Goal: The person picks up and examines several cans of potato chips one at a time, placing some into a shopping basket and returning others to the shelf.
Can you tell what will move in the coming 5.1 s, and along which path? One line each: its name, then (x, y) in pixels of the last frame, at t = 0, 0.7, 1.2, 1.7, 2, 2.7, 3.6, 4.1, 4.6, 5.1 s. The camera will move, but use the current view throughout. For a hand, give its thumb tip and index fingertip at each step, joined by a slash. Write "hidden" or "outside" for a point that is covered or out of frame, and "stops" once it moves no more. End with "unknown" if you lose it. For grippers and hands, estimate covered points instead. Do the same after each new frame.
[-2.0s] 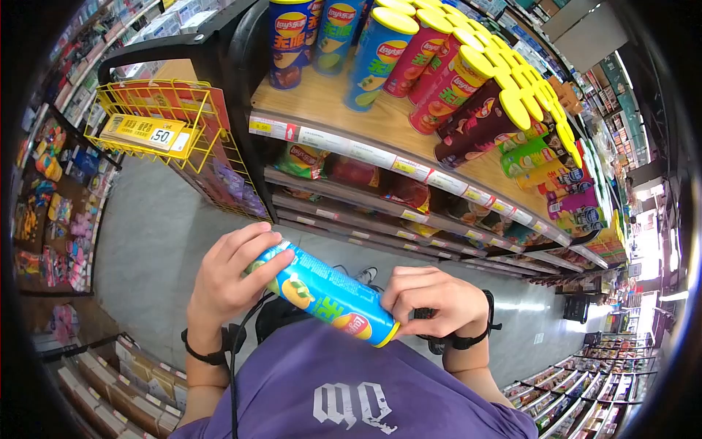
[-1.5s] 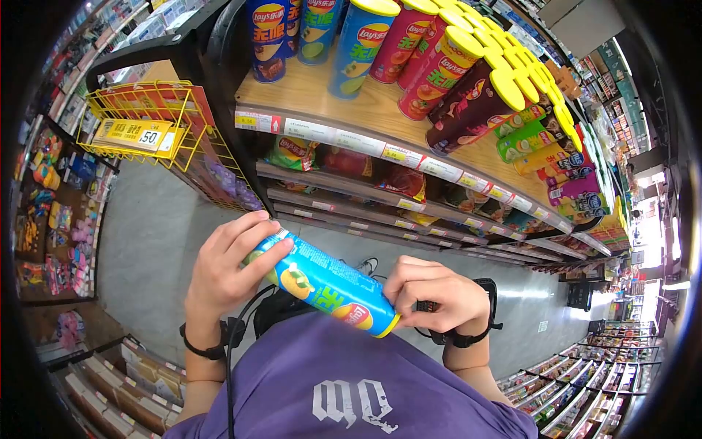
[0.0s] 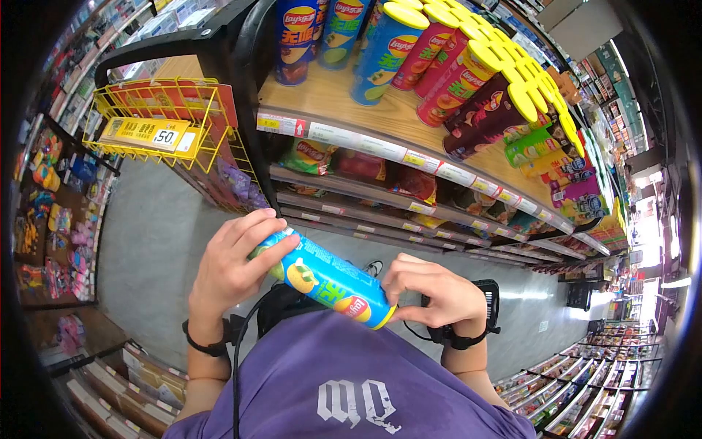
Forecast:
tall light-blue Lay's chip can with yellow lid: (325, 280) (322, 278) (330, 274) (338, 275) (343, 269) (352, 263) (319, 271) (292, 274) (299, 245) (295, 225)
left hand: (272, 259)/(294, 238) (274, 257)/(294, 236) (273, 253)/(297, 229) (279, 254)/(306, 230) (282, 251)/(310, 226) (288, 245)/(319, 218) (258, 255)/(281, 224) (244, 255)/(260, 227) (262, 287)/(258, 230) (237, 250)/(270, 237)
right hand: (392, 325)/(395, 304) (389, 318)/(391, 298) (397, 318)/(402, 292) (401, 318)/(404, 295) (406, 312)/(415, 288) (412, 304)/(420, 277) (382, 311)/(386, 277) (355, 317)/(352, 293) (359, 288)/(381, 206) (338, 285)/(369, 197)

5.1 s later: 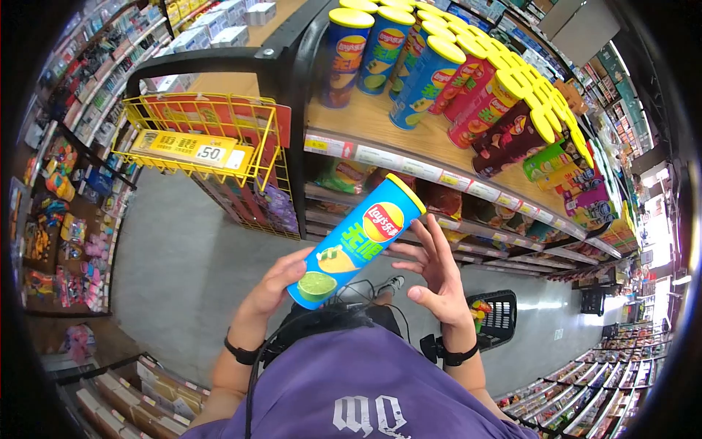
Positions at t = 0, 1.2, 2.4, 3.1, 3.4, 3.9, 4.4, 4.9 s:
tall light-blue Lay's chip can with yellow lid: (356, 241) (298, 224) (352, 134) (371, 83) (369, 85) (373, 75) (374, 67) (374, 67)
left hand: (304, 265)/(328, 253) (241, 264)/(273, 235) (378, 193)/(357, 141) (391, 118)/(364, 86) (381, 122)/(361, 96) (384, 105)/(372, 107) (388, 95)/(380, 93) (434, 132)/(428, 123)
right hand: (406, 292)/(426, 214) (378, 298)/(372, 226) (452, 244)/(459, 190) (432, 272)/(426, 255) (428, 268)/(420, 252) (429, 265)/(421, 250) (434, 264)/(427, 249) (428, 261)/(420, 247)

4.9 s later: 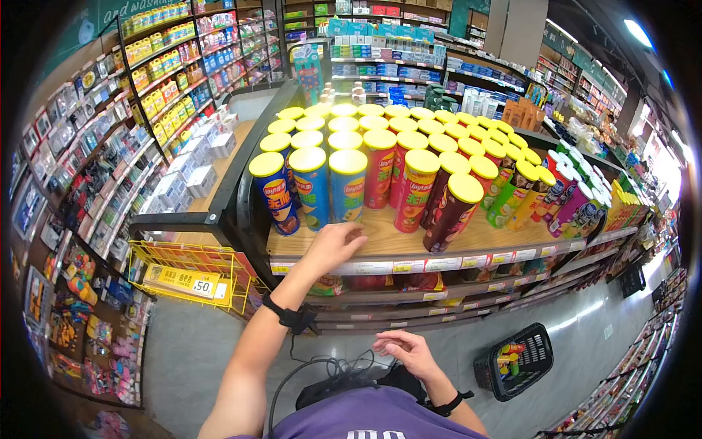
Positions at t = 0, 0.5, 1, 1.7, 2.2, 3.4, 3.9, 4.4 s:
left hand: (363, 237)/(360, 229) (367, 235)/(362, 227) (338, 295)/(344, 291) (349, 370)/(347, 372) (412, 371)/(409, 370) (468, 332)/(463, 333) (475, 349)/(473, 353) (497, 351)/(495, 355)
right hand: (385, 347)/(378, 337) (394, 347)/(387, 336) (433, 348)/(426, 341) (492, 404)/(488, 403) outside (527, 378)/(524, 381) (516, 359)/(515, 361) (495, 356)/(498, 354)

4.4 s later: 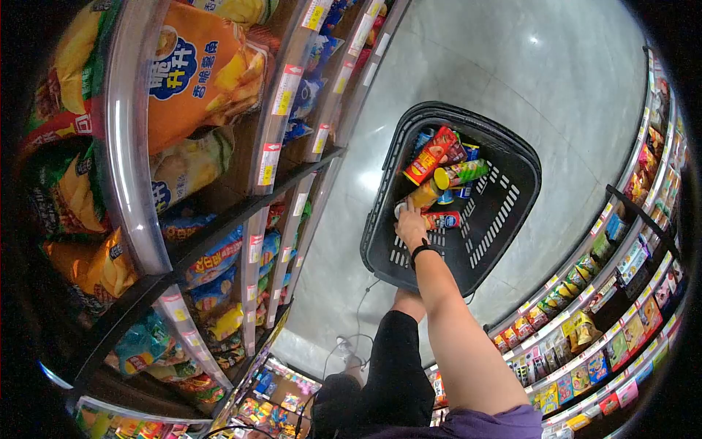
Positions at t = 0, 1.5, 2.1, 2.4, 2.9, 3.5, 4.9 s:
short green chip can with white lid: (401, 213) outside outside outside outside outside hidden
left hand: (269, 423)/(273, 425) outside outside outside outside outside unknown
right hand: (398, 224)/(404, 207) outside outside outside outside outside unknown

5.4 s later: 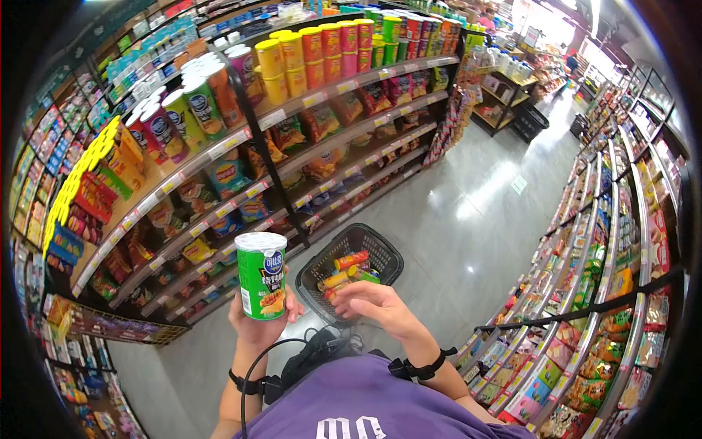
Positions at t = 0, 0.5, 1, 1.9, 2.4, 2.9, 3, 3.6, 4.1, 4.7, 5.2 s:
short green chip can with white lid: (262, 277) (274, 247) (286, 241) (316, 247) (299, 245) (320, 239) (339, 236) (431, 214) (450, 227) (421, 234) (472, 233)
left hand: (230, 288)/(284, 265) (242, 249)/(294, 242) (251, 244)/(300, 243) (285, 245)/(322, 254) (273, 250)/(307, 255) (299, 248)/(328, 242) (318, 245)/(342, 241) (415, 216)/(431, 220) (447, 242)/(437, 226) (419, 253)/(410, 231) (468, 260)/(464, 225)
right hand: (352, 303)/(339, 294) (346, 283)/(336, 265) (338, 277)/(336, 246) (344, 273)/(350, 239) (320, 272)/(332, 238) (344, 258)/(348, 228) (364, 255)/(366, 225) (463, 239)/(454, 206) (478, 243)/(464, 215) (460, 247)/(441, 224) (509, 240)/(496, 234)

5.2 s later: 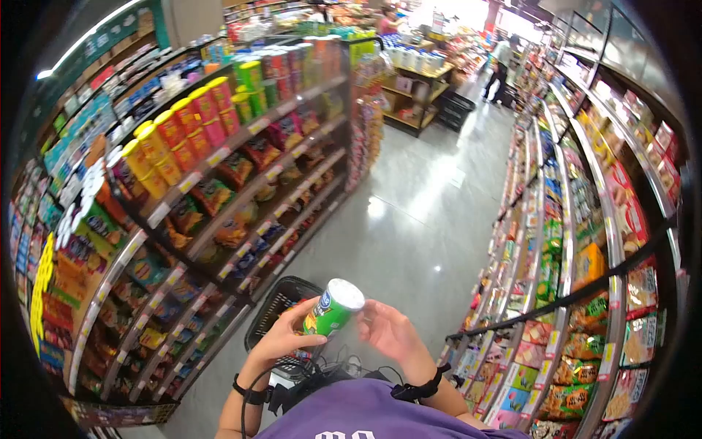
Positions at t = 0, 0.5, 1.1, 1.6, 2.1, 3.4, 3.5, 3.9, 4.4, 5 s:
short green chip can with white lid: (331, 309) (406, 302) (405, 224) (379, 164) (360, 135) (294, 77) (286, 74) (275, 72) (272, 71) (264, 67)
left hand: (326, 344)/(324, 301) (391, 331)/(400, 288) (395, 243)/(403, 212) (371, 178)/(376, 153) (360, 149)/(355, 133) (303, 81)/(282, 79) (294, 80)/(275, 75) (283, 77)/(264, 76) (280, 76)/(268, 72) (273, 74)/(269, 68)
right hand: (381, 307)/(361, 304) (435, 297)/(420, 295) (430, 230)/(425, 231) (400, 168)/(398, 173) (381, 139)/(378, 141) (332, 90)/(324, 91) (324, 89)/(316, 90) (318, 89)/(310, 91) stops

